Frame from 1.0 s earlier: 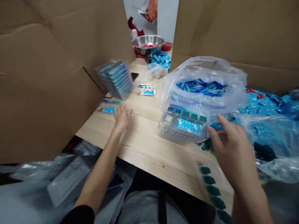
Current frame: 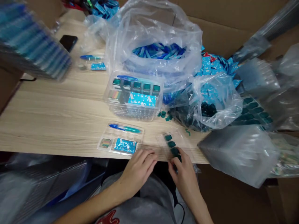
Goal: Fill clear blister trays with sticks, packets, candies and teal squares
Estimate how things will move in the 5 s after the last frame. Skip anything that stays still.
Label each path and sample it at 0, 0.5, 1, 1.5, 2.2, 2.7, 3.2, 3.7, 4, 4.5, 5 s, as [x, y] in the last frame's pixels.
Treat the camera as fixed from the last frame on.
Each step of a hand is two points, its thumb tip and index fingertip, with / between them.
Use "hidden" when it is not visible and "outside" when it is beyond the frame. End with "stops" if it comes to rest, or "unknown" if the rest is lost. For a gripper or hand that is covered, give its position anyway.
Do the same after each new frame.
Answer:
clear blister tray with stick and blue packet: [121, 139] [121, 139] [121, 139] [121, 139] [121, 139] [122, 139] [106, 126] [133, 88] stops
clear blister tray with stick and blue packet: [93, 63] [93, 63] [93, 63] [93, 63] [93, 63] [93, 63] [93, 63] [93, 63] [92, 64] [96, 141] [123, 142]
clear strip of teal squares: [173, 148] [185, 152] [186, 149] [179, 155] [129, 139] [123, 133] [106, 124] [134, 80] stops
clear strip of teal squares: hidden [174, 152] [175, 154] hidden hidden [165, 147] [165, 147] [165, 147] [165, 147] [171, 149] [177, 155]
left hand: [154, 159]/[158, 157] [165, 162]/[170, 156] [167, 146]/[172, 135] [169, 143]/[171, 143] [103, 138]/[108, 132] [103, 130]/[108, 126] [51, 120]/[66, 112] [96, 72]/[101, 70] [92, 78]/[96, 75] [96, 160]/[104, 156] [126, 158]/[132, 151]
right hand: [171, 162]/[170, 165] [185, 163]/[187, 170] [193, 161]/[198, 168] [189, 160]/[183, 152] [146, 147]/[149, 141] [138, 137]/[143, 131] [140, 133]/[144, 114] [161, 84]/[168, 78] unknown

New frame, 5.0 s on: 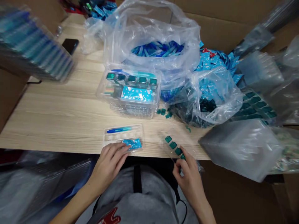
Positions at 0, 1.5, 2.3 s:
clear blister tray with stick and blue packet: [124, 139] [118, 138] [104, 137]
clear strip of teal squares: [177, 150] [147, 146] [98, 131]
left hand: [126, 154]/[133, 147] [137, 145]/[138, 131] [69, 133]/[71, 120]

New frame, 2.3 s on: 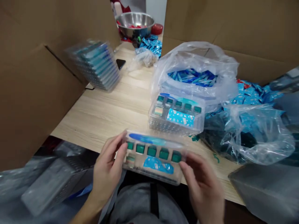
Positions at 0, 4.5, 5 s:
clear blister tray with stick and blue packet: [153, 157] [147, 55] [143, 54]
stack of filled blister trays: [177, 118] [147, 69] [144, 68]
stack of filled blister trays: [96, 65] [96, 65] [128, 39]
left hand: [124, 145]/[126, 134] [134, 78]/[134, 79] [156, 2]/[157, 3]
right hand: [180, 163]/[181, 153] [151, 82]/[153, 82] [148, 89]/[152, 85]

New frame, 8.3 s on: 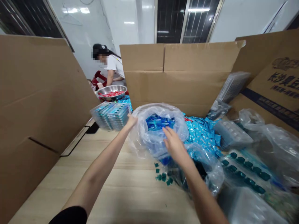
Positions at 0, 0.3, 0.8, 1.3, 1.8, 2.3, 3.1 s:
plastic bag of blue sticks: [158, 131] [159, 131] [159, 116] [161, 125] [160, 130] [162, 129] [160, 130]
right hand: [163, 140]/[160, 131] [159, 140]/[161, 136] [170, 121]/[171, 116] [169, 134]/[169, 130] [169, 146]/[169, 143] [179, 138]/[180, 135] outside

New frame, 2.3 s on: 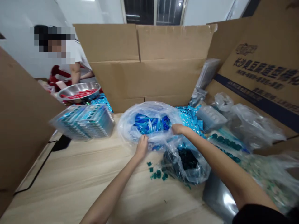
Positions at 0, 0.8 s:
left hand: [145, 142]/[149, 138] [165, 181]/[156, 164]
right hand: [168, 131]/[169, 128] outside/[279, 214]

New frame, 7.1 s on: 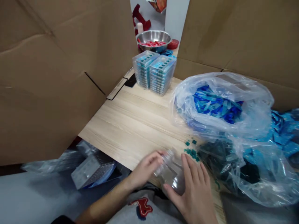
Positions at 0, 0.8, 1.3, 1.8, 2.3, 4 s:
stack of empty clear trays: [171, 173] [173, 174] [174, 177] [174, 178] [175, 174] [174, 174]
empty clear blister tray: hidden hidden hidden hidden [122, 123] [109, 107]
left hand: [159, 155]/[159, 162] [128, 101]/[131, 100] [176, 174]/[175, 176] [177, 165]/[179, 168] [118, 113]/[117, 112] [105, 119]/[104, 124]
right hand: [165, 183]/[182, 154] [162, 187]/[181, 154] [164, 185]/[183, 154] [166, 182]/[184, 154] [167, 180]/[184, 153] [169, 177]/[184, 151]

